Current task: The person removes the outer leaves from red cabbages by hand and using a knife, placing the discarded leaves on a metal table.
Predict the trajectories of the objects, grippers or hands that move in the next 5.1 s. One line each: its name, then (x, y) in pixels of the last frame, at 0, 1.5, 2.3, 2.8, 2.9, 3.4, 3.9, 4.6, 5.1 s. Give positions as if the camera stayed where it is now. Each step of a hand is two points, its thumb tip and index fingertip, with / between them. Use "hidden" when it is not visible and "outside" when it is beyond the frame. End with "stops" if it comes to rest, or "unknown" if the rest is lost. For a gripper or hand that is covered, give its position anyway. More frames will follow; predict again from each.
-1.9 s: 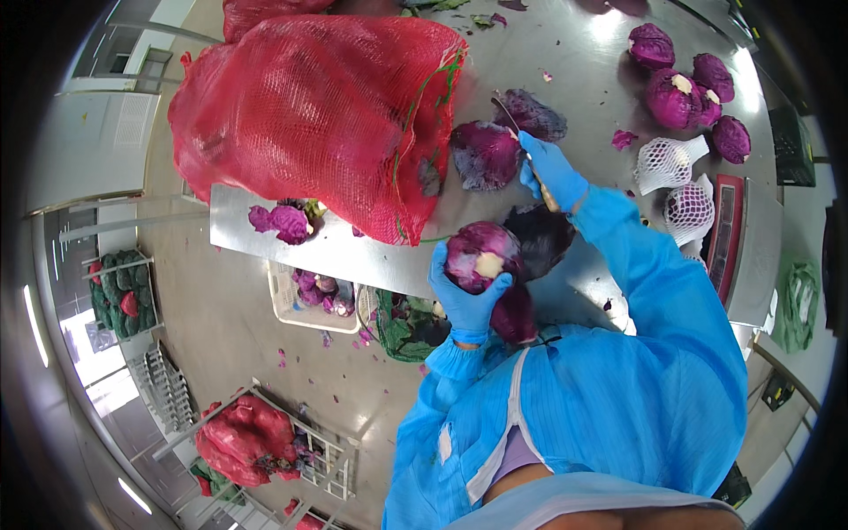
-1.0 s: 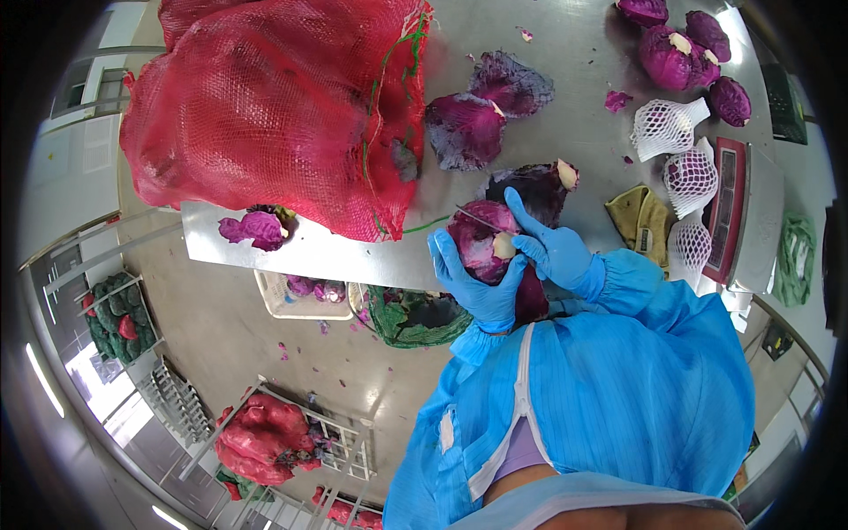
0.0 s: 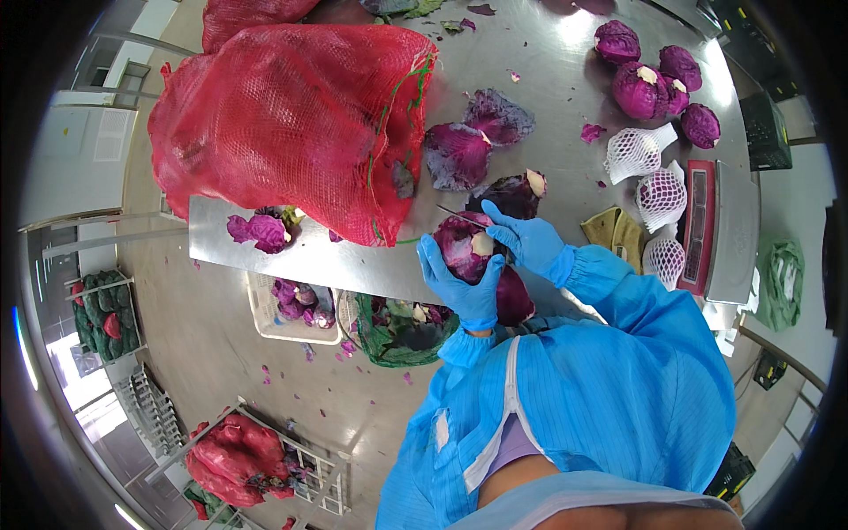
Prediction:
red cabbage head: hidden (463, 279) (469, 253) (484, 231) (483, 235) (487, 233) (493, 231) (461, 252) (467, 247)
curved knife: (480, 225) (486, 256) (514, 238) (525, 229) (517, 230) (505, 232) (503, 228) (501, 224) (488, 223)
dark cabbage leaf with stem: (511, 196) (511, 196) (538, 203) (513, 293) (513, 293) hidden hidden hidden hidden
narrow purple cabbage leaf: hidden hidden hidden hidden hidden hidden (519, 201) (541, 152) (541, 152)
right hand: (493, 234)/(484, 211) (487, 286)/(492, 228) (517, 266)/(520, 225) (510, 250)/(514, 222) (521, 252)/(521, 225) (515, 247)/(522, 201) (527, 211)/(522, 193) (489, 239)/(486, 227) (492, 237)/(493, 227)

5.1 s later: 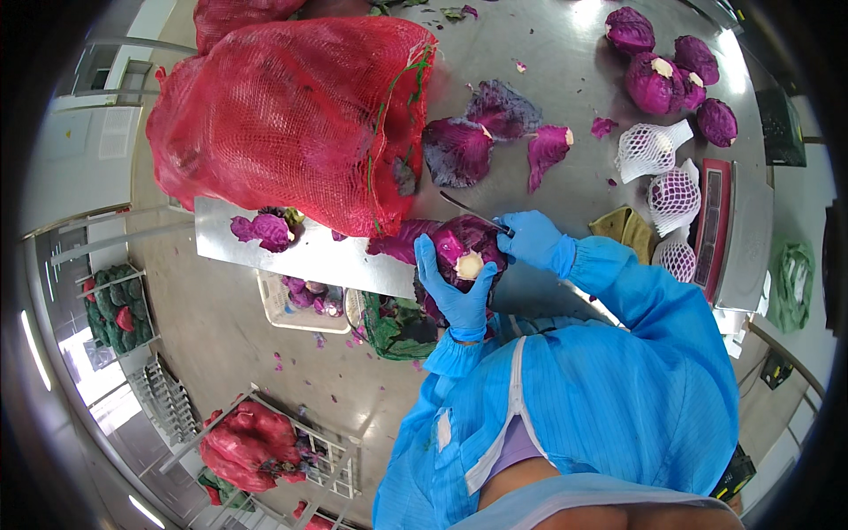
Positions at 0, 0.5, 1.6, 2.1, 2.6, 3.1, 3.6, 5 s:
red cabbage head: (468, 250) (462, 252) (467, 251) (470, 258) (445, 284) (451, 284) (463, 262) (474, 246)
curved knife: (492, 223) (526, 215) (479, 241) (475, 246) (471, 251) (468, 256) (512, 232) (479, 226)
left hand: (492, 266)/(426, 243) (477, 269)/(420, 237) (495, 266)/(434, 237) (496, 278)/(435, 243) (457, 313)/(399, 279) (467, 293)/(410, 276) (483, 274)/(417, 239) (502, 267)/(431, 232)
right hand: (495, 238)/(497, 227) (524, 228)/(526, 205) (488, 259)/(480, 214) (492, 218)/(498, 212) (506, 236)/(508, 191) (480, 265)/(478, 253) (514, 234)/(511, 192) (495, 238)/(480, 200)

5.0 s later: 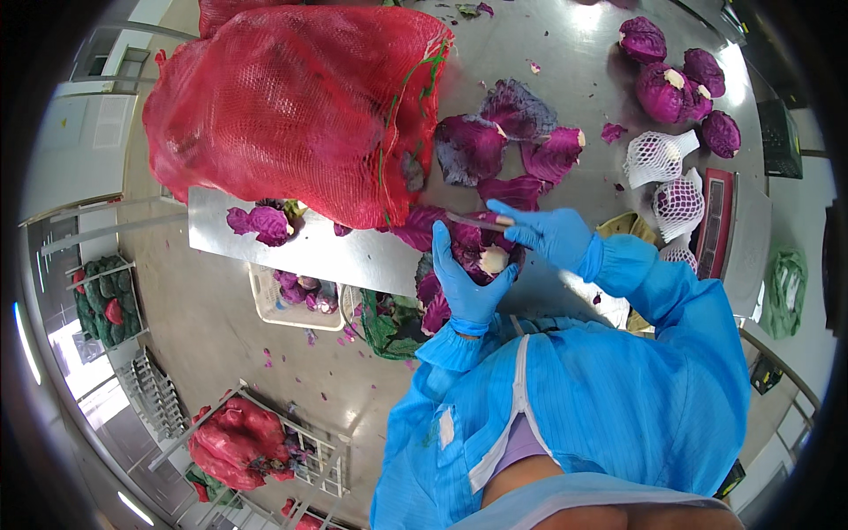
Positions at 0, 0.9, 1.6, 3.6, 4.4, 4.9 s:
red cabbage head: (484, 246) (480, 282) (481, 277) (501, 264) (497, 282) (482, 280)
curved knife: (493, 227) (491, 245) (527, 186) (504, 214) (520, 156) (479, 295)
left hand: (510, 269)/(441, 231) (507, 311)/(445, 275) (492, 301)/(447, 255) (521, 287)/(460, 241) (513, 320)/(457, 257) (508, 308)/(445, 269)
right hand: (509, 240)/(494, 201) (491, 274)/(483, 240) (520, 219)/(528, 180) (521, 218)/(527, 211) (531, 168)/(532, 163) (495, 302)/(467, 266)

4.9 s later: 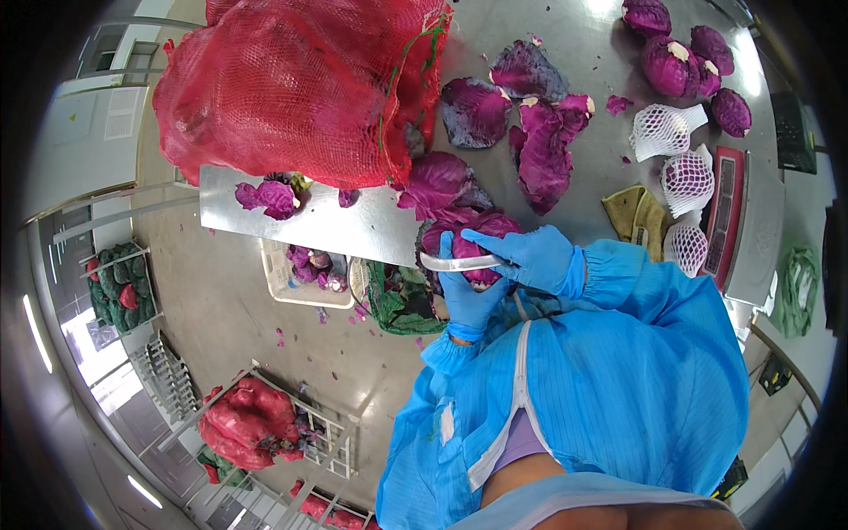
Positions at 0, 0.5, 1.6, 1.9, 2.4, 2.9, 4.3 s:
red cabbage head: (485, 249) (478, 263) (485, 237) (483, 234) (483, 243) (469, 239) (480, 230)
curved knife: (480, 262) (504, 142) (500, 203) (502, 187) (530, 126) (508, 225) (476, 221)
left hand: (511, 279)/(447, 237) (496, 302)/(435, 245) (494, 242)/(442, 224) (489, 245)/(442, 218) (483, 260)/(442, 219) (431, 253)/(460, 231) (525, 255)/(442, 228)
right hand: (496, 271)/(467, 232) (515, 153)/(520, 148) (507, 222)/(501, 191) (502, 206)/(508, 202) (522, 145)/(524, 153) (492, 253)/(486, 190) (497, 232)/(490, 181)

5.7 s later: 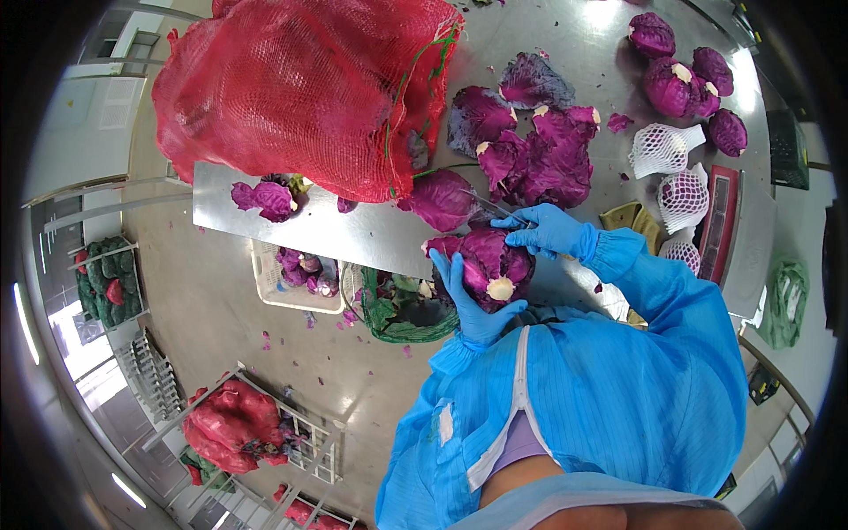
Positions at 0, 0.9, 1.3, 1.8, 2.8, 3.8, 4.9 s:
red cabbage head: (496, 268) (468, 272) (485, 256) (484, 256) (495, 266) (479, 284) (473, 282)
curved knife: (505, 213) (530, 186) (496, 278) (492, 271) (483, 238) (507, 269) (551, 150)
left hand: (527, 305)/(455, 258) (467, 290)/(428, 255) (522, 286)/(449, 237) (520, 282)/(455, 236) (523, 291)/(460, 238) (510, 304)/(438, 277) (432, 291)/(457, 270)
right hand: (507, 245)/(499, 227) (529, 202)/(528, 204) (508, 293)/(507, 226) (502, 287)/(502, 220) (498, 252)/(492, 229) (511, 292)/(513, 246) (552, 166)/(556, 125)

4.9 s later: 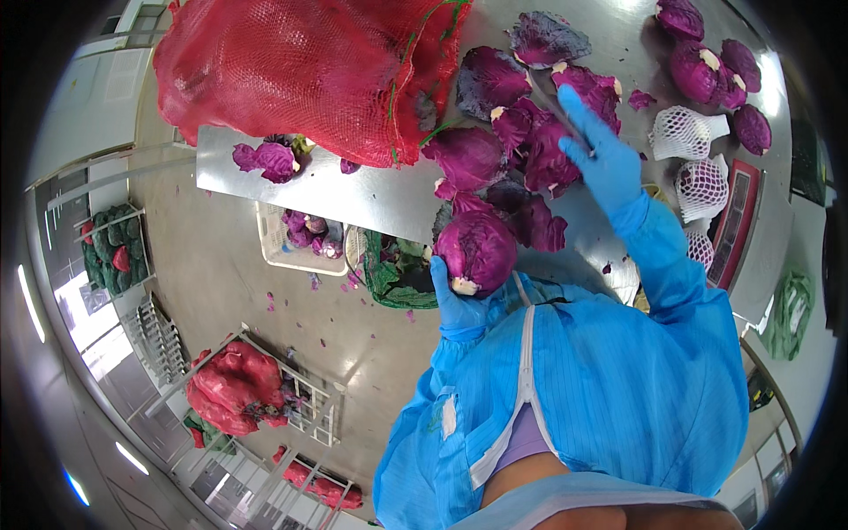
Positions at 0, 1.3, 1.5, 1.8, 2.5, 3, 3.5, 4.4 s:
red cabbage head: (476, 252) (493, 226) (490, 226) (486, 224) (486, 221) (489, 224) (484, 232) (493, 228)
curved knife: (564, 119) (496, 241) (493, 236) (489, 232) (491, 223) (501, 217) (496, 221) (488, 228)
left hand: (433, 259)/(461, 239) (521, 255)/(450, 211) (523, 256)/(449, 213) (522, 251)/(447, 215) (526, 239)/(444, 208) (518, 248)/(448, 206) (505, 267)/(443, 209) (525, 254)/(459, 204)
right hand: (565, 136)/(571, 94) (511, 260)/(524, 204) (506, 254)/(520, 198) (502, 247)/(509, 190) (505, 237)/(503, 183) (506, 244)/(509, 177) (532, 203)/(549, 142) (502, 249)/(511, 181)

